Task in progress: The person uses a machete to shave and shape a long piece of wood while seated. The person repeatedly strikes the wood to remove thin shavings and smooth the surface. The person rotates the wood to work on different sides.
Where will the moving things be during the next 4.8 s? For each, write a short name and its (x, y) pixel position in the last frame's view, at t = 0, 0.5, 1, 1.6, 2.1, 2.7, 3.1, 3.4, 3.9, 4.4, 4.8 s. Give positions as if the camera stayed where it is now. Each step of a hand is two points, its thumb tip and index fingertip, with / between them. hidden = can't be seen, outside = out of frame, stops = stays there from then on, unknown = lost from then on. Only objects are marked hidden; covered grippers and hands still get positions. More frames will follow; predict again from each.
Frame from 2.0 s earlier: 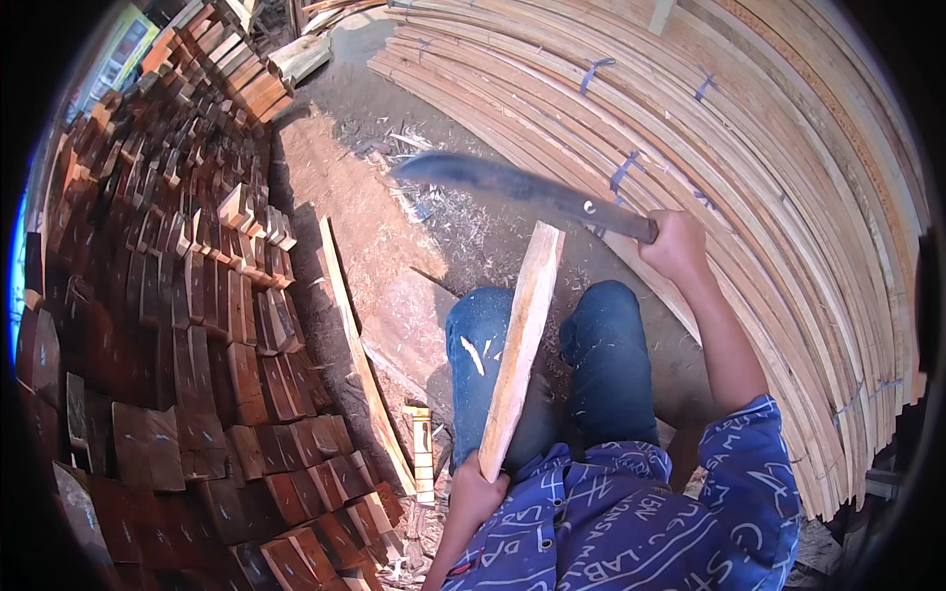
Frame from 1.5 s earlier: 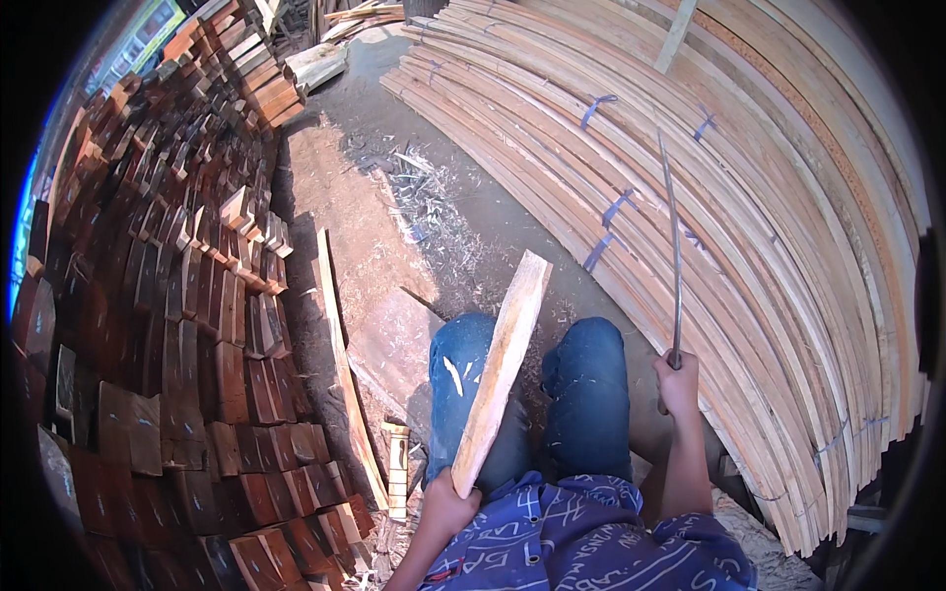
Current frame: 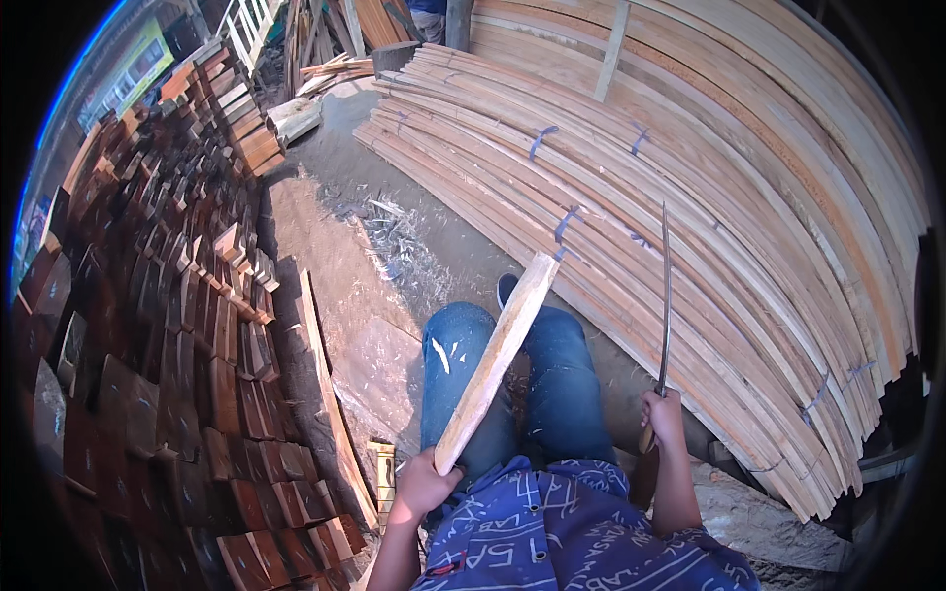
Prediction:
steel machete with wooden handle: (665, 322) (547, 252) (528, 228) (487, 295) (581, 246) (466, 295) (555, 241) (673, 261) (579, 237) (531, 248) (531, 220)
pale piece of wood: (497, 362) (467, 361) (491, 367) (496, 372) (496, 364) (494, 361) (499, 354) (469, 352) (486, 351) (490, 359) (495, 352)
left hand: (463, 469)/(447, 461) (470, 469)/(421, 458) (469, 464)/(418, 456) (469, 469)/(417, 457) (469, 467)/(413, 449) (470, 458)/(423, 454) (469, 457)/(424, 443) (456, 456)/(413, 446) (462, 454)/(415, 445) (468, 459)/(421, 453) (460, 460)/(426, 444)
right hand: (642, 394)/(647, 402) (553, 364)/(562, 370) (562, 317)/(557, 357) (564, 313)/(597, 302) (606, 339)/(615, 356) (552, 330)/(579, 313) (609, 301)/(633, 307) (670, 315)/(665, 345) (567, 336)/(576, 352) (536, 352)/(548, 355) (535, 328)/(555, 333)

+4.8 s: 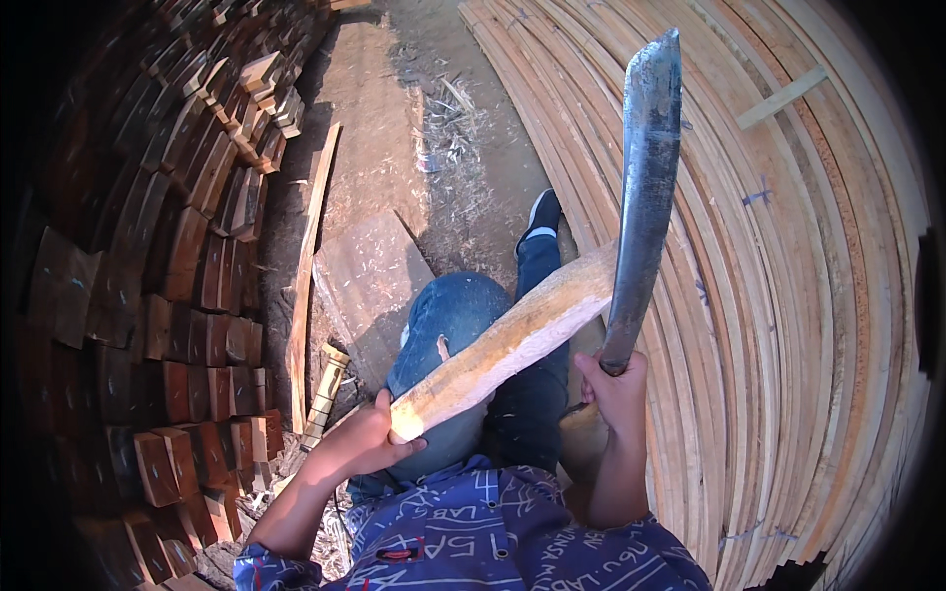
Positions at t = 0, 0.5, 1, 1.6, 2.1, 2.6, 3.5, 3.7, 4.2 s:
steel machete with wooden handle: (641, 229) (677, 235) (630, 249) (621, 258) (621, 262) (627, 260) (626, 272) (623, 272) (683, 265)
left hand: (418, 447)/(388, 405) (402, 435)/(396, 405) (401, 436)/(400, 409) (411, 435)/(401, 401) (408, 437)/(399, 405) (411, 437)/(399, 405) (399, 438)/(396, 409) (397, 441)/(398, 410) (406, 434)/(398, 405)
right hand: (575, 356)/(590, 371) (592, 366)/(599, 384) (585, 384)/(598, 400) (588, 378)/(598, 392) (594, 385)/(605, 398) (583, 393)/(597, 402) (576, 409)/(589, 420) (572, 412)/(590, 418) (614, 382)/(625, 396)

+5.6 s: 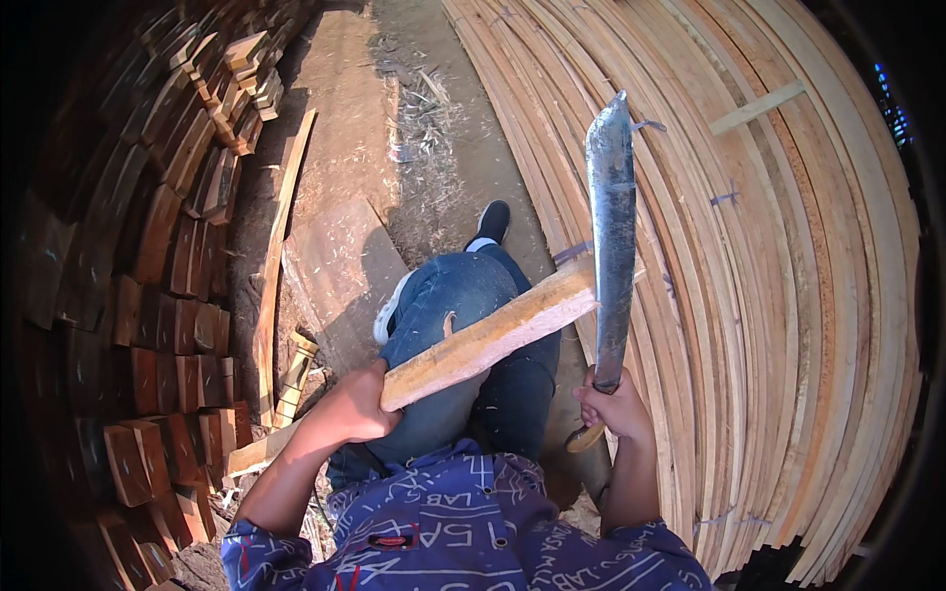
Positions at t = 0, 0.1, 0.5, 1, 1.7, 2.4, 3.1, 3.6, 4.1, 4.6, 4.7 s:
steel machete with wooden handle: (615, 263) (621, 268) (614, 259) (613, 273) (662, 284) (542, 251) (427, 293) (634, 164) (580, 259) (425, 292) (460, 256)
pale piece of wood: (510, 329) (514, 334) (504, 336) (503, 338) (509, 331) (477, 316) (472, 316) (476, 313) (481, 309) (470, 305) (468, 305)
left hand: (390, 410)/(383, 384) (393, 415)/(385, 391) (393, 418)/(383, 389) (384, 416)/(378, 387) (390, 423)/(380, 393) (419, 431)/(402, 424) (427, 441)/(408, 425) (423, 446)/(409, 427) (422, 440)/(410, 428) (413, 434)/(402, 441) (408, 435)/(395, 440)
right hand: (574, 390)/(589, 393) (574, 392)/(588, 396) (590, 379)/(599, 391) (565, 396)/(580, 402) (578, 388)/(586, 403) (564, 386)/(575, 377) (545, 329)/(557, 311) (663, 260)/(670, 272) (551, 374)/(560, 391) (547, 322)/(561, 314) (584, 299)/(597, 295)

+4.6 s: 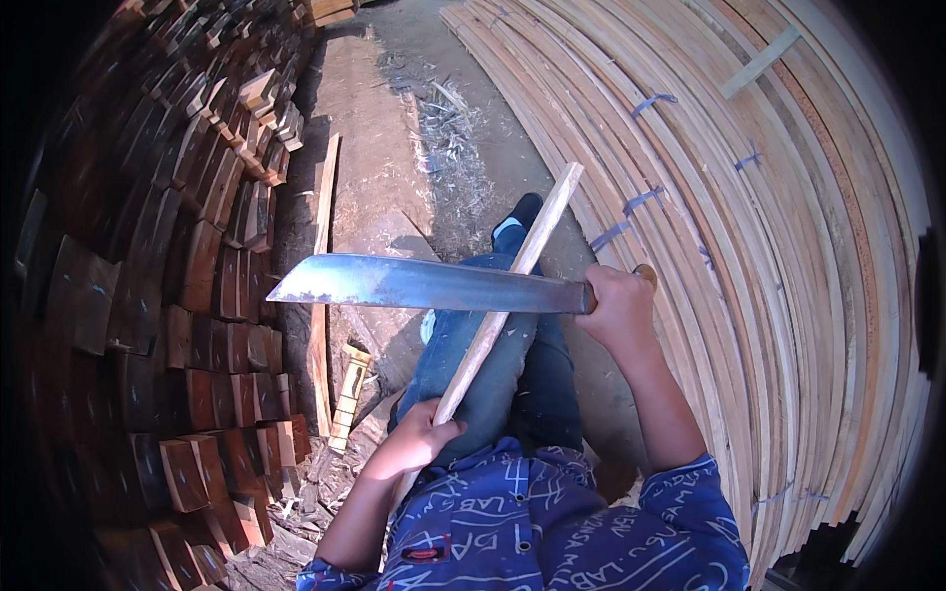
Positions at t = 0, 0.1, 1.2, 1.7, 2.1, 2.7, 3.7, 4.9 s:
steel machete with wooden handle: (461, 288) (491, 250) (705, 254) (611, 258) (585, 237) (487, 309) (451, 361) (735, 214)
pale piece of wood: (506, 295) (504, 296) (559, 300) (536, 302) (525, 289) (540, 299) (527, 307) (531, 307)
left hand: (461, 425)/(450, 433) (456, 426)/(444, 433) (495, 425)/(434, 397) (461, 413)/(435, 402) (456, 407)/(443, 399) (459, 422)/(443, 382) (444, 431)/(420, 392) (450, 430)/(421, 393)
right hand: (581, 304)/(594, 294) (615, 277)/(627, 272) (642, 334)/(651, 345) (598, 387)/(614, 396) (583, 379)/(603, 391) (591, 372)/(604, 364) (557, 374)/(565, 357) (730, 323)/(734, 340)

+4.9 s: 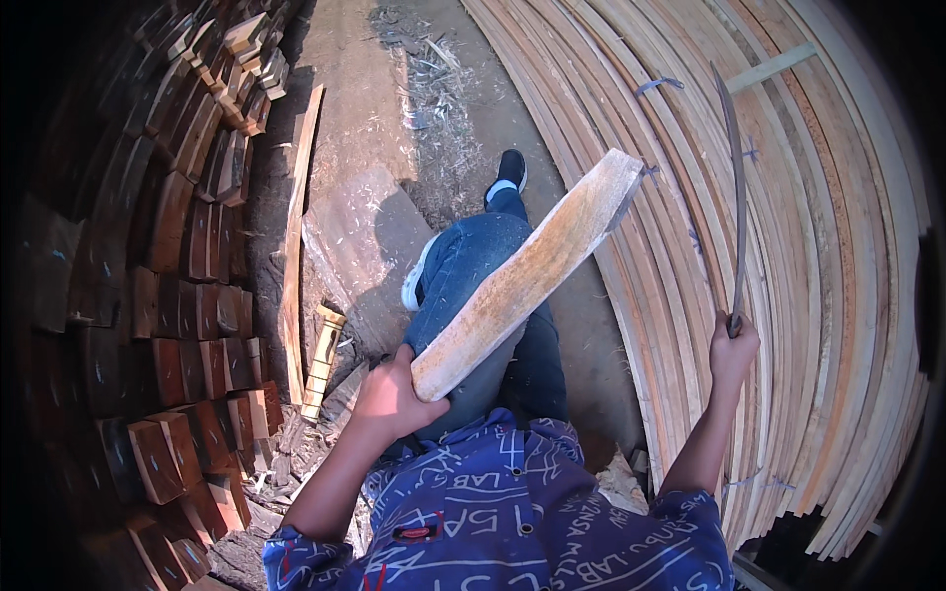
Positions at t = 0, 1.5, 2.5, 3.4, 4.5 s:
steel machete with wooden handle: (739, 207) (460, 306) (563, 192) (481, 312) (597, 207)
pale piece of wood: (531, 273) (491, 257) (511, 262) (511, 271) (514, 257)
left hand: (441, 400)/(409, 359) (417, 394)/(399, 360) (428, 395)/(418, 352) (437, 411)/(414, 374) (427, 393)/(417, 361)
right hand: (723, 310)/(725, 326) (562, 316)/(574, 305) (592, 330)/(602, 342) (590, 326)/(603, 318) (553, 328)/(569, 339)

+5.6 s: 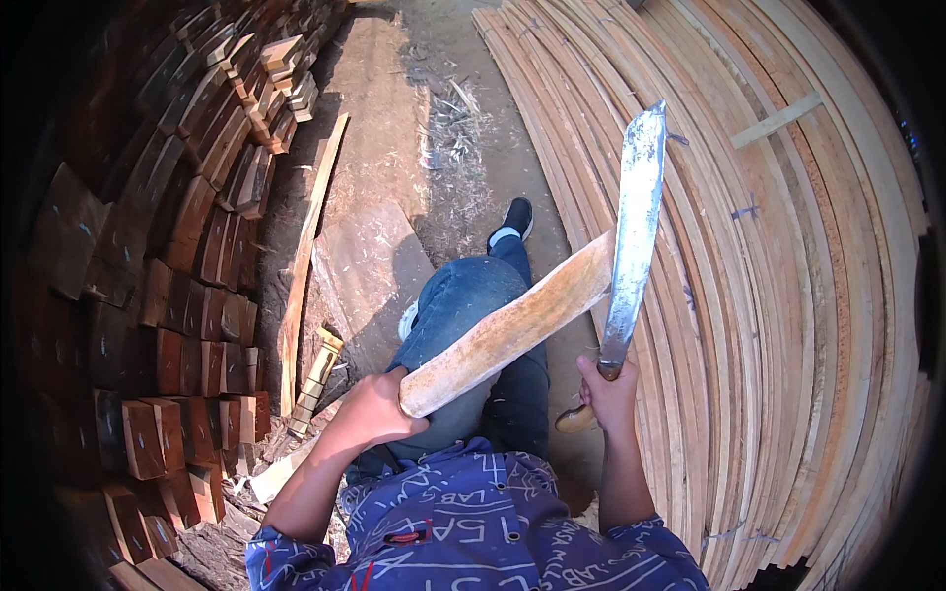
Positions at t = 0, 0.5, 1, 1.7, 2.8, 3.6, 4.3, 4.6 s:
steel machete with wooden handle: (633, 259) (634, 255) (516, 293) (590, 227) (574, 252) (584, 261) (531, 313) (598, 254)
right hand: (578, 358)/(589, 374) (600, 364)/(609, 380) (548, 399)/(559, 402) (573, 351)/(578, 355) (572, 375)/(582, 382) (581, 384)/(592, 386) (577, 414)/(581, 402) (584, 388)/(589, 378)

